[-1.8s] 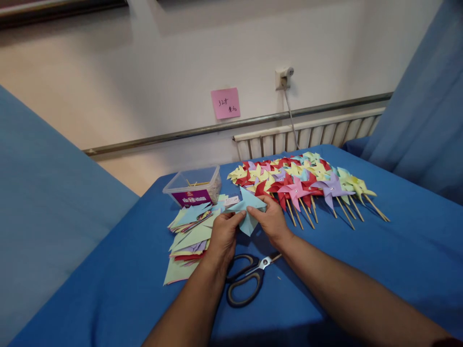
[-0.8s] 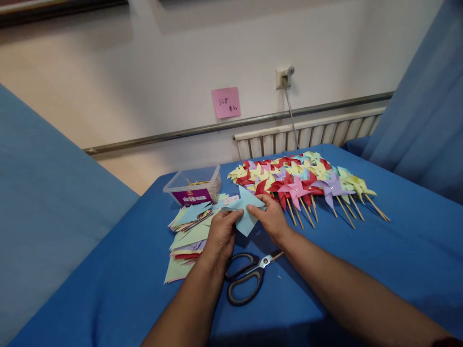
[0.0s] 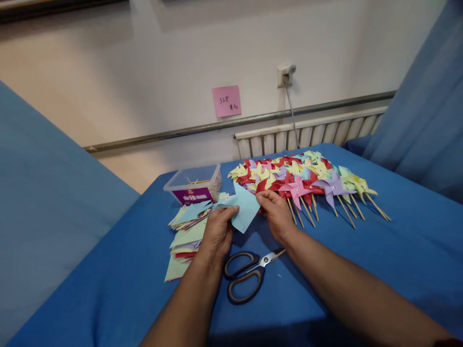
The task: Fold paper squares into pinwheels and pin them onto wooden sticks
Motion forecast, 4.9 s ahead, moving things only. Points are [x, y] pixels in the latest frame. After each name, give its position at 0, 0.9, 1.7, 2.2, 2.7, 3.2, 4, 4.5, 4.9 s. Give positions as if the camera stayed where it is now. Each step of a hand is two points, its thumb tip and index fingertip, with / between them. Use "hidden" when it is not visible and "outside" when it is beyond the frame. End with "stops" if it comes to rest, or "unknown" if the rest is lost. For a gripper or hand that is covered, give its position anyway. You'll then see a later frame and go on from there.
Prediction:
left hand: [242, 207]/[241, 202] [242, 207]/[239, 202] [233, 204]/[230, 202] [241, 209]/[240, 203] [245, 210]/[243, 205] stops
right hand: [257, 196]/[257, 198] [257, 198]/[259, 196] [244, 220]/[238, 214] [246, 212]/[247, 215] stops

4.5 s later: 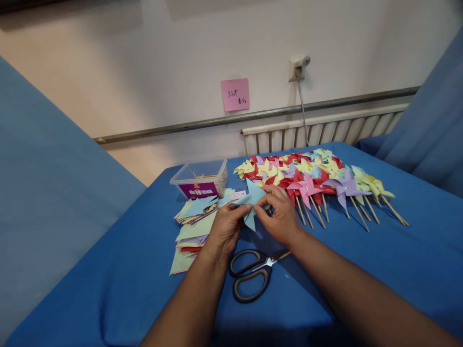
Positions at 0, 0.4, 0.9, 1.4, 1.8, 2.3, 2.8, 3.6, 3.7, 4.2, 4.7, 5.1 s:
light blue paper pinwheel: [251, 200] [251, 201] [252, 207] [262, 214] [257, 203] [256, 202] [245, 200] [247, 201] stops
left hand: [256, 207]/[253, 200] [255, 206]/[253, 199] [255, 209]/[254, 211] [260, 218]/[258, 219] [260, 208]/[254, 203] [259, 205]/[254, 198] [247, 201]/[242, 195] [250, 203]/[247, 198] [251, 204]/[248, 200] [255, 205]/[251, 201] stops
right hand: [256, 207]/[258, 210] [256, 207]/[258, 210] [259, 200]/[264, 188] [257, 213]/[257, 202] [257, 201]/[264, 191] [256, 200]/[264, 192] [261, 205]/[265, 184] [253, 209]/[255, 212] [255, 207]/[257, 211] stops

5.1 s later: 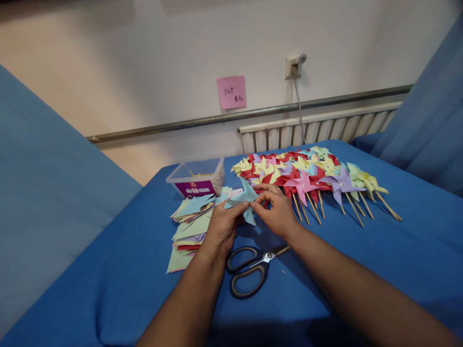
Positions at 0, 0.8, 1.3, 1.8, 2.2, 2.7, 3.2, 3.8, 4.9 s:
light blue paper pinwheel: [246, 199] [241, 197] [229, 190] [236, 192] [240, 193] stops
left hand: [252, 203]/[247, 198] [246, 199]/[242, 197] [230, 193]/[224, 193] [238, 196]/[233, 193] [241, 198]/[237, 194] [244, 198]/[240, 195] [246, 199]/[241, 196] [246, 199]/[242, 196] [242, 198]/[238, 198]
right hand: [252, 202]/[257, 209] [255, 198]/[257, 198] [238, 235]/[235, 235] [240, 236]/[236, 238] [242, 234]/[236, 234] [247, 230]/[240, 229] [247, 231]/[239, 230] [245, 228]/[241, 226] [254, 201]/[254, 204]

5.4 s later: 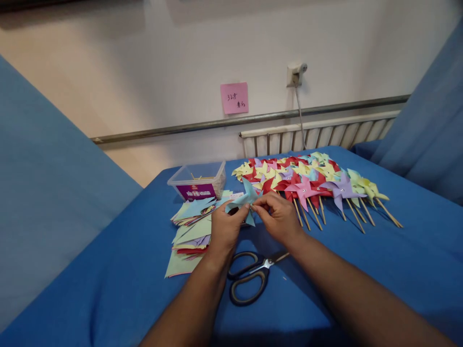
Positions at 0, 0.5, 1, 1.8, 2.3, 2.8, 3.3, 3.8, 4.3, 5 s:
right hand: [255, 206]/[254, 209] [254, 206]/[254, 209] [255, 206]/[254, 208] [254, 206]/[254, 209] [254, 205]/[255, 208] [252, 205]/[255, 193] [252, 205]/[252, 204] stops

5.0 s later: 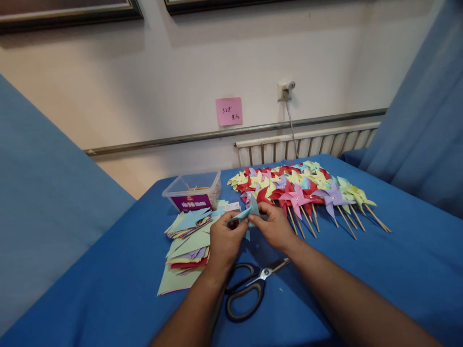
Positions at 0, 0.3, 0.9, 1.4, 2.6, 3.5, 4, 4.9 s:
light blue paper pinwheel: [248, 211] [248, 212] [248, 210] [254, 207] [237, 210] [249, 218] [249, 215] [262, 232]
left hand: [249, 219]/[246, 220] [250, 218]/[246, 217] [248, 217]/[243, 216] [249, 218]/[247, 212] [242, 211]/[239, 214] [255, 219]/[251, 214] [252, 217]/[250, 213] [263, 229]/[264, 232]
right hand: [249, 216]/[247, 215] [250, 215]/[249, 214] [248, 215]/[248, 214] [260, 209]/[257, 211] [251, 218]/[248, 208] [251, 214]/[254, 209] [251, 214]/[254, 209] [211, 179]/[206, 179]

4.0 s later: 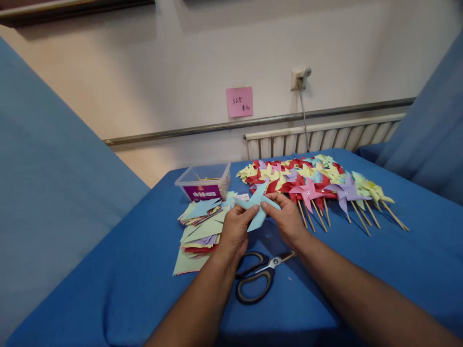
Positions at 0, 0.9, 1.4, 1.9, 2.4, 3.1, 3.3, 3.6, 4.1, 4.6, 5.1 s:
light blue paper pinwheel: [258, 204] [271, 222] hidden hidden hidden [250, 193] [250, 196] [253, 197] [256, 196] stops
thin wooden stick: hidden hidden hidden hidden [207, 155] [269, 223] [267, 224] [266, 228] stops
left hand: [262, 207]/[259, 203] [272, 219]/[272, 222] unknown
right hand: [261, 203]/[263, 199] [220, 169]/[216, 169] [203, 187]/[198, 182] [202, 189]/[205, 190] [202, 146]/[200, 149] [264, 198]/[264, 200] [261, 203]/[261, 207] [258, 208]/[258, 213] stops

